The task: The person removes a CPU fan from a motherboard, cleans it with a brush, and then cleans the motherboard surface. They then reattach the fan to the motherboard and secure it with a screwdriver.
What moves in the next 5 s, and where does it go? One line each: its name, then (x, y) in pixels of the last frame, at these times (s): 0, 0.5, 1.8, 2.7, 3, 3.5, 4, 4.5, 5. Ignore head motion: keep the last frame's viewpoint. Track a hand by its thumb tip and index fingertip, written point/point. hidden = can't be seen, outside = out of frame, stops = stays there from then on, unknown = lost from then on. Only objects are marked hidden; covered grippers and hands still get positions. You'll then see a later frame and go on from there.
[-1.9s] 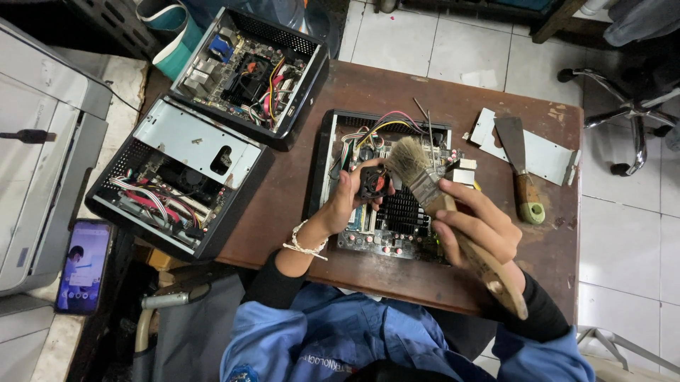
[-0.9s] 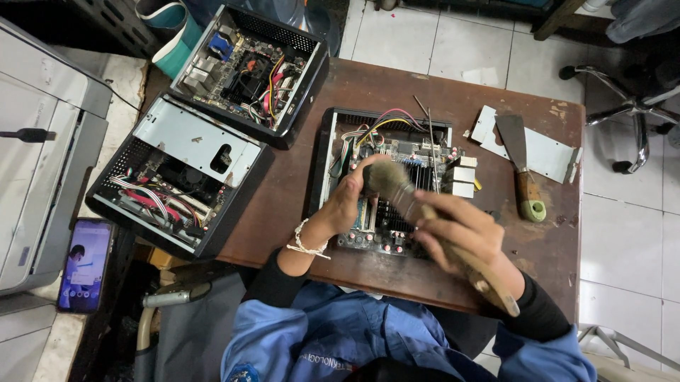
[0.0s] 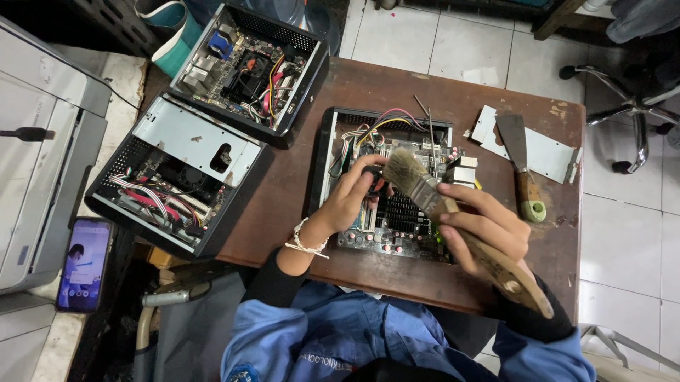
wooden-handled paintbrush: (463, 228) (471, 227) (438, 250) (447, 227) (483, 240) (462, 228) (446, 232) (434, 244) (441, 244)
left hand: (369, 174)/(389, 161) (376, 194)/(388, 164) (350, 178)/(389, 154) (343, 168)/(382, 155) (353, 167)/(381, 152) (355, 166)/(376, 158) (354, 161)/(377, 155) (354, 161)/(375, 157) (361, 172)/(385, 167)
right hand: (444, 229)/(438, 222) (452, 225)/(449, 219) (412, 249)/(406, 249) (428, 232)/(426, 224) (455, 240)/(450, 235) (440, 229)/(435, 220) (424, 232)/(419, 212) (396, 226)/(406, 214) (402, 218)/(413, 210)

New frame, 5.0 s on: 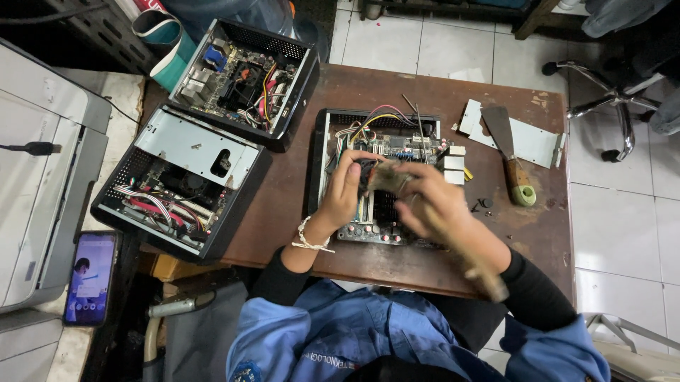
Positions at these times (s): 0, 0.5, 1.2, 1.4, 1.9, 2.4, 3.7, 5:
wooden-handled paintbrush: (436, 226) (438, 226) (433, 229) (489, 203) (457, 222) (448, 227) (457, 232) (489, 187)
left hand: (356, 164)/(377, 159) (355, 170)/(377, 162) (361, 172)/(379, 162) (349, 172)/(372, 166) (354, 172)/(372, 164) (360, 175)/(374, 163) (349, 169)/(369, 164) (339, 159)/(375, 173)
right hand: (397, 205)/(407, 196) (397, 200)/(404, 197) (393, 204)/(400, 199) (429, 196)/(434, 186) (402, 200)/(414, 193) (391, 214)/(396, 207) (400, 213)/(427, 198) (403, 216)/(432, 159)

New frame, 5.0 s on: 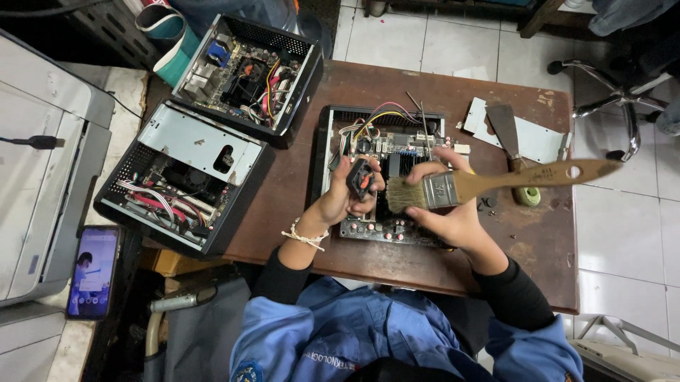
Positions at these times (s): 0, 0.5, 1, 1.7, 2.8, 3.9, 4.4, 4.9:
wooden-handled paintbrush: (494, 183) (485, 205) (461, 210) (426, 242) (419, 233) (496, 229) (541, 217) (506, 138)
small black CPU fan: (361, 178) (364, 189) (365, 195) (367, 193) (368, 196) (371, 196) (377, 188) (377, 192)
left hand: (342, 153)/(378, 168) (355, 155)/(382, 182) (350, 157)/(382, 178) (342, 157)/(381, 182) (344, 160)/(384, 191) (337, 158)/(394, 187) (366, 168)/(388, 173) (390, 203)/(384, 171)
right hand: (406, 212)/(436, 154) (392, 212)/(407, 185) (376, 212)/(393, 186) (367, 217)/(371, 192) (380, 204)/(383, 179) (409, 212)/(426, 192) (479, 189)/(486, 176) (493, 178)/(515, 147)

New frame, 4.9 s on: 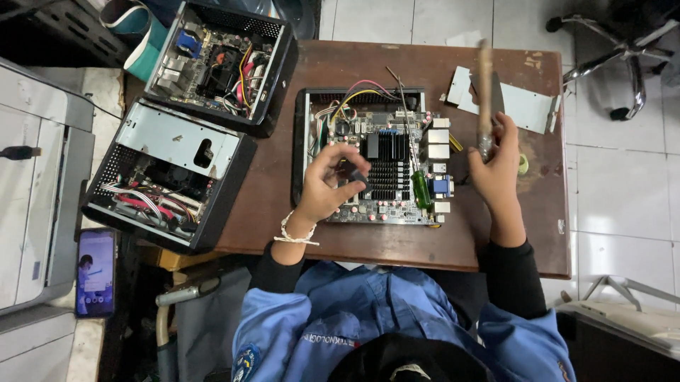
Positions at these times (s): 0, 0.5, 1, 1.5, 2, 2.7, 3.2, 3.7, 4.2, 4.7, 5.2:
wooden-handled paintbrush: (486, 106) (536, 110) (530, 177) (415, 165) (443, 126) (430, 144) (414, 159) (400, 214) (428, 221) (426, 182) (440, 158)
small black CPU fan: (351, 174) (325, 170) (306, 114) (329, 121) stops
left hand: (364, 184)/(356, 153) (340, 164)/(336, 159) (295, 88)/(319, 103) (351, 132)/(332, 116) (353, 132)/(334, 116) (352, 130)/(331, 116) (352, 129)/(332, 115) (353, 130)/(333, 115) stops
right hand: (475, 149)/(495, 116) (533, 138)/(528, 117) (518, 159)/(507, 150) (393, 162)/(400, 162) (423, 124)/(430, 121) (408, 140)/(417, 138) (381, 169)/(387, 165) (386, 205)/(379, 196) (379, 240)/(388, 230) (399, 173)/(398, 189) (403, 164)/(404, 179)

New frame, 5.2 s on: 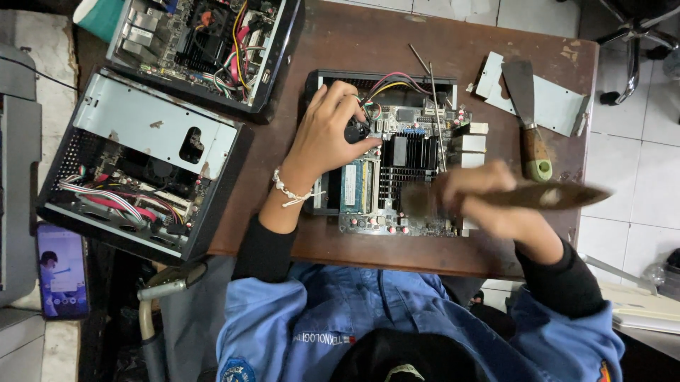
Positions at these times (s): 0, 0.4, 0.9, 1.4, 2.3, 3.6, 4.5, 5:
wooden-handled paintbrush: (497, 197) (475, 193) (478, 199) (496, 159) (476, 175) (536, 192) (447, 200) (485, 186)
right hand: (451, 199)/(449, 214) (446, 186)/(442, 199) (446, 187)/(440, 200) (447, 150)/(443, 162) (424, 173)/(435, 179) (472, 177)/(463, 187) (413, 200)/(410, 212) (434, 159)/(434, 176)

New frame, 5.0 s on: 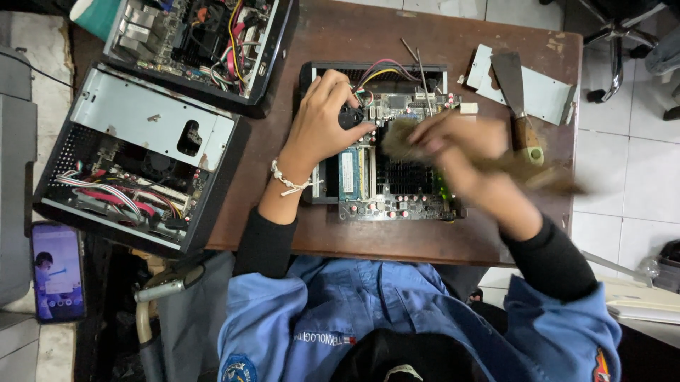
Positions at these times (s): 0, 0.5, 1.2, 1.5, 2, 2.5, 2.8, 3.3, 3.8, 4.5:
wooden-handled paintbrush: (478, 161) (441, 183) (472, 157) (532, 133) (511, 159) (466, 165) (463, 200) (504, 199) (442, 160) (414, 171)
small black CPU fan: (351, 115) (349, 115) (349, 115) (350, 114) (349, 115) (345, 114) (346, 114) (332, 109) hidden hidden
left hand: (374, 127)/(351, 108) (372, 122)/(351, 105) (371, 123)/(349, 106) (371, 120)/(351, 106) (370, 122)/(350, 107) (370, 120)/(349, 106) (367, 120)/(348, 107) (363, 104)/(340, 98) (328, 160)/(336, 156) (336, 166)/(340, 161)
right hand: (428, 138)/(428, 155) (410, 155)/(409, 158) (456, 147)/(454, 157) (487, 111)/(480, 116) (458, 143)/(456, 155) (428, 160)/(419, 145) (418, 197)/(412, 204) (460, 185)/(439, 171) (426, 161)/(421, 143) (398, 162)/(388, 159)

